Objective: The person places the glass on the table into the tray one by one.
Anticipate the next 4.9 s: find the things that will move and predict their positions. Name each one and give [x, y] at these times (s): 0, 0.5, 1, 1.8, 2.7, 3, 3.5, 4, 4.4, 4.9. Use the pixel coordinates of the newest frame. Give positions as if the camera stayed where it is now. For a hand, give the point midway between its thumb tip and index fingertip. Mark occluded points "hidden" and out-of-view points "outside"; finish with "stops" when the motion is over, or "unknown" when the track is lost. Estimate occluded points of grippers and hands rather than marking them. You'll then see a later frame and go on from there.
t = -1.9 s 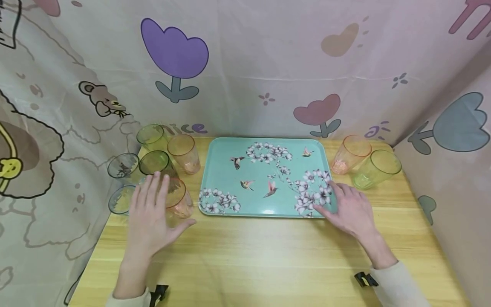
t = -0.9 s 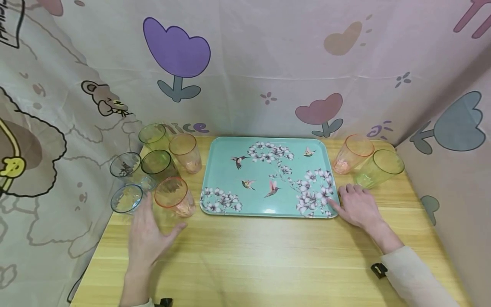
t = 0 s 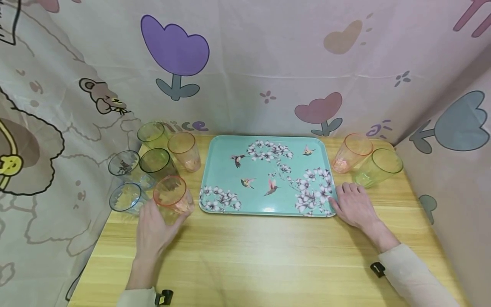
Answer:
clear pink glass: [175, 197] [175, 197] [176, 195] [176, 195] [189, 193] [195, 193] [209, 188] [229, 181] [243, 177] [256, 170]
left hand: [165, 207] [165, 204] [168, 201] [167, 200] [175, 204] [179, 203] [194, 197] [217, 188] [230, 185] [244, 178]

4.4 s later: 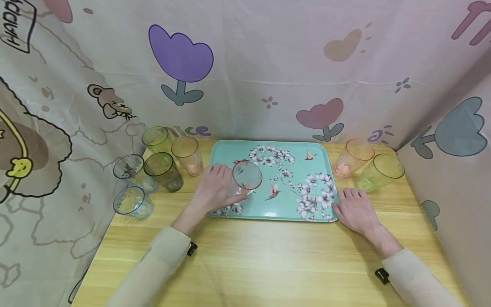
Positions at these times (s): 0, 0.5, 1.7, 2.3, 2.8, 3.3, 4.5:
clear pink glass: [245, 180] [258, 173] [283, 158] [287, 150] [290, 144] stops
left hand: [232, 188] [246, 182] [274, 166] [280, 156] [285, 142] stops

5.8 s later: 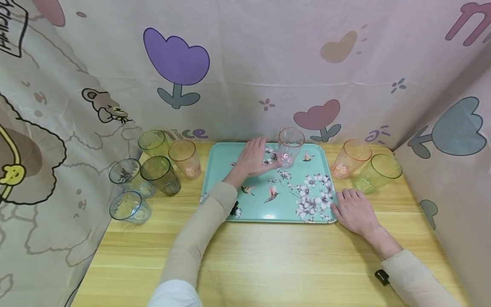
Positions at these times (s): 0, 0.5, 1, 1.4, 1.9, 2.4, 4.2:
left hand: [270, 151] [266, 156] [254, 164] [236, 171] [205, 178] [171, 183] [116, 217]

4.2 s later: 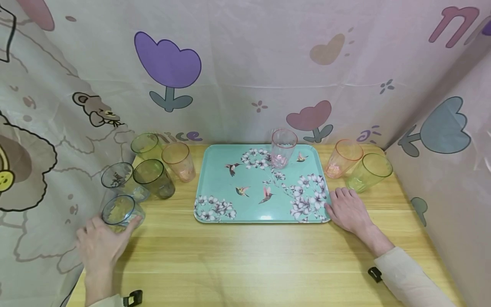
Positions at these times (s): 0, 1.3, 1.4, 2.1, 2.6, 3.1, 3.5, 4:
clear blue glass: [124, 212] [124, 213] [124, 213] [128, 211] [136, 212] [145, 211] [154, 210] [172, 205]
left hand: [109, 221] [111, 223] [112, 224] [115, 225] [122, 222] [132, 224] [142, 219] [159, 214]

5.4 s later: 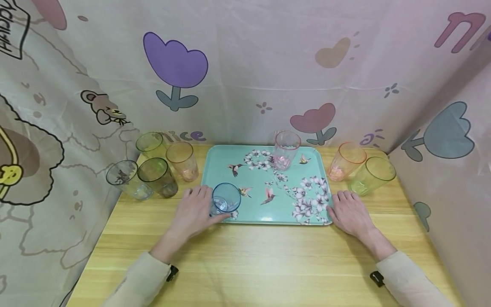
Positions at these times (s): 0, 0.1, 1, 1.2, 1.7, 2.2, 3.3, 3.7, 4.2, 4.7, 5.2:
clear blue glass: [226, 200] [228, 199] [255, 196] [260, 194] [273, 192] [281, 189] [288, 191] stops
left hand: [213, 209] [217, 208] [245, 201] [252, 199] [265, 196] [274, 192] [281, 192] [281, 193] [281, 194] [278, 198] [269, 194]

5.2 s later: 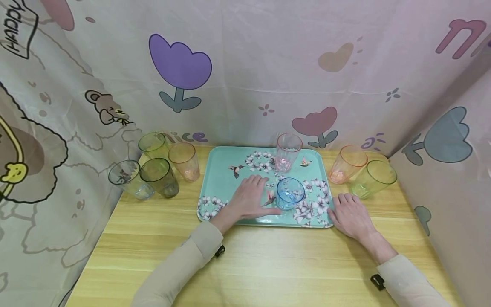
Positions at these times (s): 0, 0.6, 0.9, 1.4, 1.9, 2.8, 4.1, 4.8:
left hand: [270, 196] [249, 194] [236, 190] [205, 186] [159, 183] [115, 185] [122, 196] [120, 191]

